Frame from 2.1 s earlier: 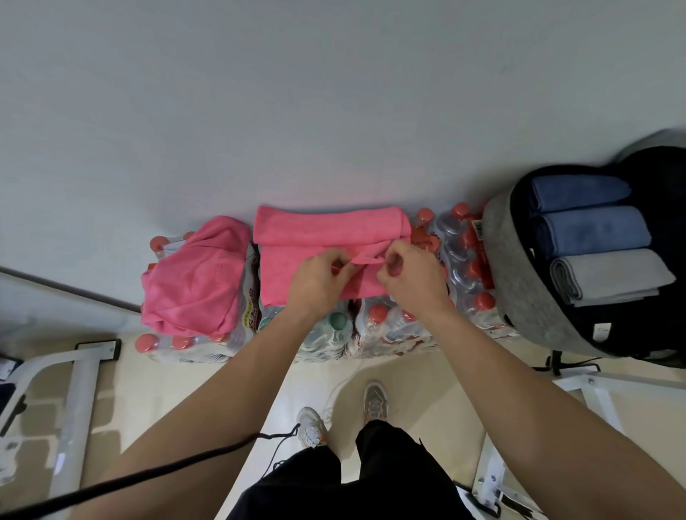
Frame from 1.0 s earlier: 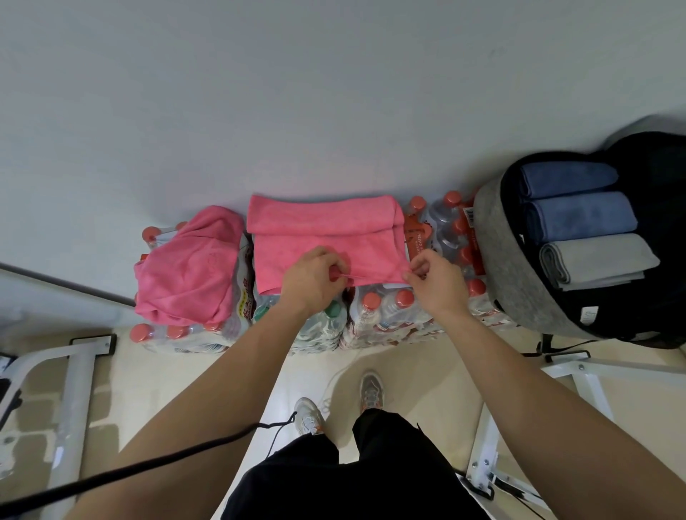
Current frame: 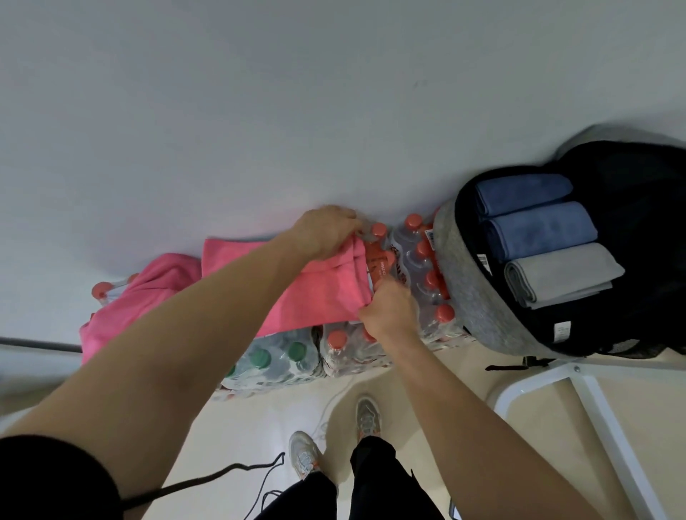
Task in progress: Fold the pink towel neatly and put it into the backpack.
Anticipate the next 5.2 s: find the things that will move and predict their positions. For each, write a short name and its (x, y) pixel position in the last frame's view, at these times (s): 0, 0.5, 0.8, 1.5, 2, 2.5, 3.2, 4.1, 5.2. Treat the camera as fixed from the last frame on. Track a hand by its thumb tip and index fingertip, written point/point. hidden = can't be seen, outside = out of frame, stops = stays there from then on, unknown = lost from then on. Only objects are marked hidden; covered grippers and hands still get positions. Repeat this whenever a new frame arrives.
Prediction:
pink towel: (300, 287) (291, 282) (280, 281) (315, 283) (327, 293) (326, 287) (232, 220) (268, 260) (280, 290)
left hand: (344, 235)/(365, 228) (296, 209)/(297, 205) (244, 175)/(254, 174) (327, 197)/(321, 188) (341, 235)/(349, 216) (302, 250)/(292, 255) (59, 174)/(81, 189) (164, 226)/(168, 220) (202, 323)/(210, 317)
right hand: (366, 311)/(374, 297) (371, 318)/(372, 312) (390, 302)/(378, 300) (382, 333)/(389, 317) (356, 238)/(359, 218) (357, 203)/(361, 205) (342, 115)/(343, 122) (348, 194)/(345, 190) (358, 301)/(342, 285)

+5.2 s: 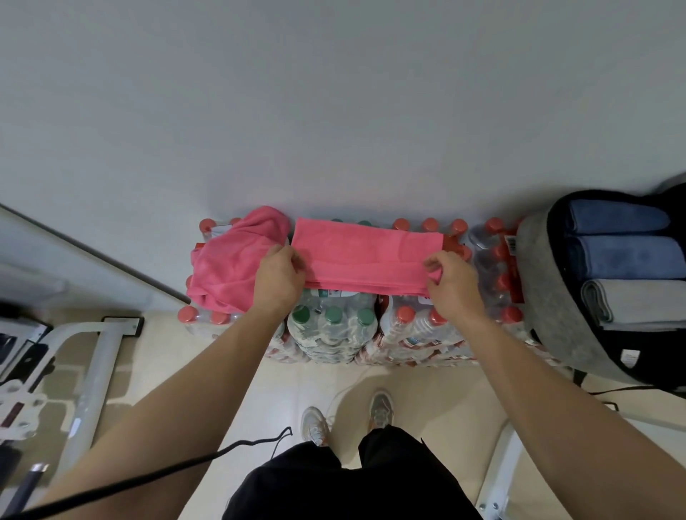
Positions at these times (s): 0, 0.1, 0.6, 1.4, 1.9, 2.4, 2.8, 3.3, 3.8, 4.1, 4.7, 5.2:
pink towel: (367, 257) (366, 257) (367, 258) (370, 276) (372, 267) (376, 269) (376, 269) (376, 270) (371, 270) (372, 269) (407, 272) (420, 274)
left hand: (292, 271)/(300, 267) (294, 275)/(301, 273) (290, 268)/(289, 251) (296, 245)/(290, 240) (297, 230)/(292, 223) (306, 274)/(292, 255) (305, 278)/(293, 258) (350, 278)/(339, 245) (305, 253)/(295, 242) (317, 257)/(304, 262) (403, 232)/(396, 235) (441, 257)/(436, 265)
right hand: (436, 283)/(425, 265) (435, 285)/(423, 273) (421, 279)/(449, 269) (436, 242)/(437, 263) (442, 237)/(440, 244) (437, 272)/(442, 247) (443, 280)/(459, 247) (402, 287)/(412, 251) (386, 283)/(387, 239) (377, 289)/(381, 244) (424, 270)/(428, 245) (451, 303)/(461, 268)

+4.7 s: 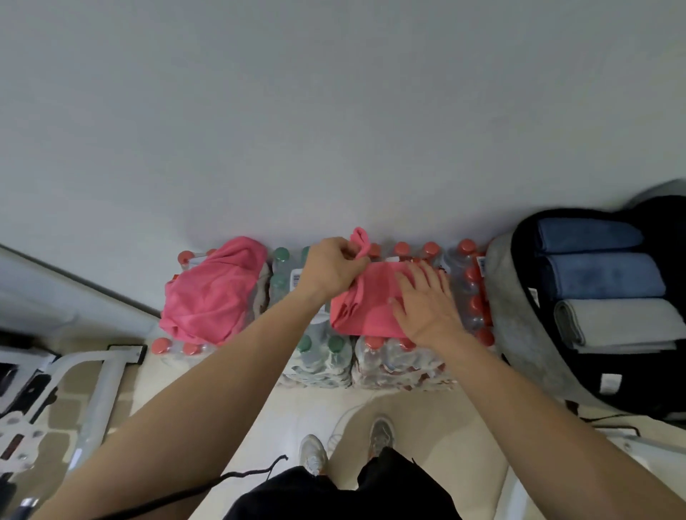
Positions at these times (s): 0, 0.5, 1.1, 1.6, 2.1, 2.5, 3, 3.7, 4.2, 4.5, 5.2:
pink towel: (373, 298) (388, 299) (388, 295) (386, 301) (402, 308) (409, 303) (402, 299) (402, 288) (407, 298) (406, 301) (405, 304)
left hand: (365, 259)/(358, 262) (409, 282)/(404, 290) (385, 296)/(383, 268) (355, 287)/(357, 264) (377, 291)/(359, 275) (394, 289)/(381, 279) (375, 288)/(372, 269) (370, 269)/(365, 261) (373, 307)/(376, 292) (372, 317)/(376, 304) (397, 273)/(387, 275)
right hand: (390, 296)/(397, 269) (422, 328)/(433, 291) (395, 292)/(411, 259) (381, 275)/(386, 253) (404, 293)/(403, 284) (414, 281)/(410, 267) (415, 281)/(420, 274) (419, 267)/(424, 259) (429, 290)/(432, 284) (428, 294)/(426, 292) (410, 292)/(413, 269)

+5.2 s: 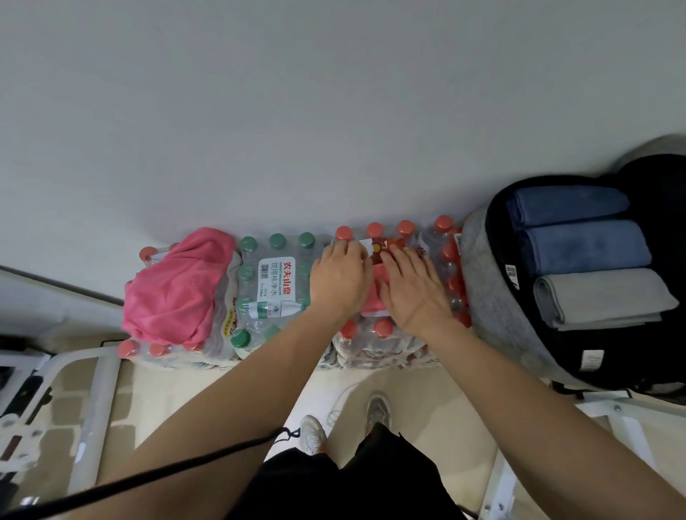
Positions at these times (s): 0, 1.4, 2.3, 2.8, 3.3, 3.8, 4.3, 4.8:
pink towel: (376, 289) (399, 310) (583, 345) (582, 338) (586, 340) (599, 337) (598, 341) (572, 338)
left hand: (365, 258)/(356, 260) (387, 323)/(374, 299) (606, 355)/(591, 324) (567, 375)/(567, 369) (605, 356)/(618, 338) (598, 375)/(614, 340) (585, 371)/(646, 347) (590, 360)/(631, 306)
right hand: (381, 277)/(385, 251) (399, 330)/(416, 302) (634, 350)/(649, 333) (633, 335)/(673, 318) (644, 326)/(667, 320) (676, 369)/(683, 346) outside (637, 362)/(651, 329)

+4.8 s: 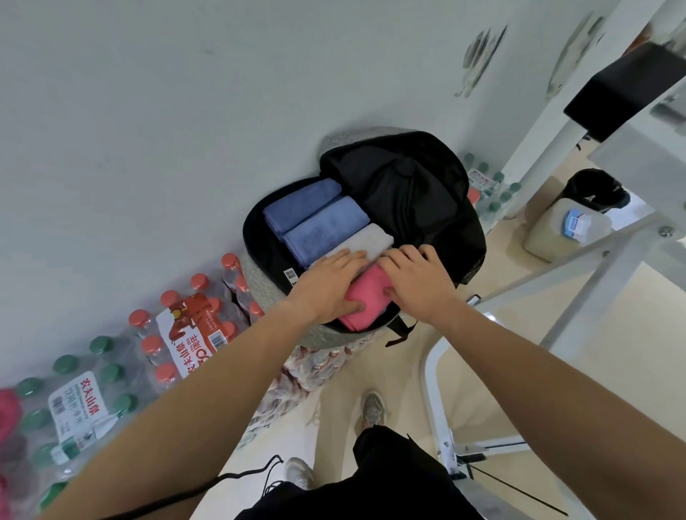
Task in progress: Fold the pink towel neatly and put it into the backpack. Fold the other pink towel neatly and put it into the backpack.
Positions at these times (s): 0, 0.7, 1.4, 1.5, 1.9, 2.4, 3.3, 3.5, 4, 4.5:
pink towel: (368, 295) (364, 302) (401, 272) stops
pink towel: (7, 418) (7, 418) (7, 418) (7, 418) (7, 418) (48, 443) (47, 420) (47, 397) (29, 292) (39, 332)
left hand: (363, 309)/(367, 256) (349, 293)/(346, 250) (209, 294)/(210, 273) (154, 326)/(152, 300) outside outside outside outside outside outside
right hand: (392, 292)/(386, 265) (362, 275)/(361, 241) (247, 271)/(240, 243) (191, 295)/(180, 267) outside outside outside outside outside outside

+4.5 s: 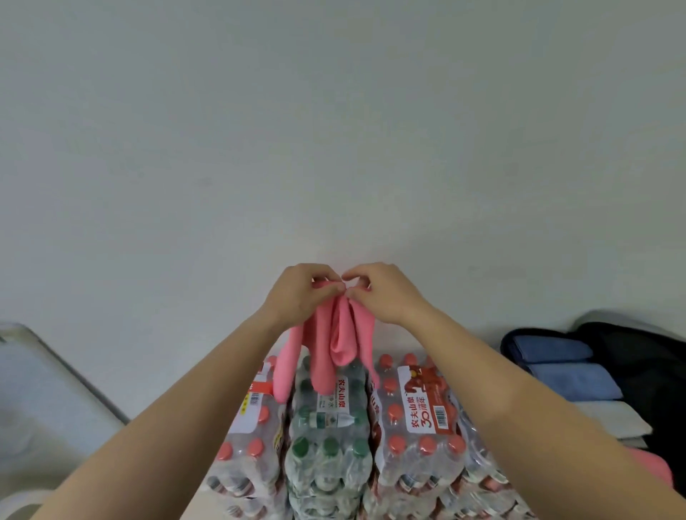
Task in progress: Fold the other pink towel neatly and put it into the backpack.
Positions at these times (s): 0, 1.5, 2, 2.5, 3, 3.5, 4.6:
pink towel: (330, 332) (336, 355) (336, 364) (336, 370) (336, 368) (332, 371) (333, 356)
left hand: (341, 286)/(342, 290) (301, 318)/(303, 322) (326, 384)/(334, 371) (324, 391)/(317, 381) (322, 390)/(320, 380) (319, 394)/(317, 384) (268, 317)/(275, 310)
right hand: (348, 289)/(341, 279) (385, 321)/(390, 326) (339, 379)/(335, 368) (330, 400)/(332, 387) (328, 395)/(327, 385) (326, 380)/(322, 370) (370, 326)/(368, 319)

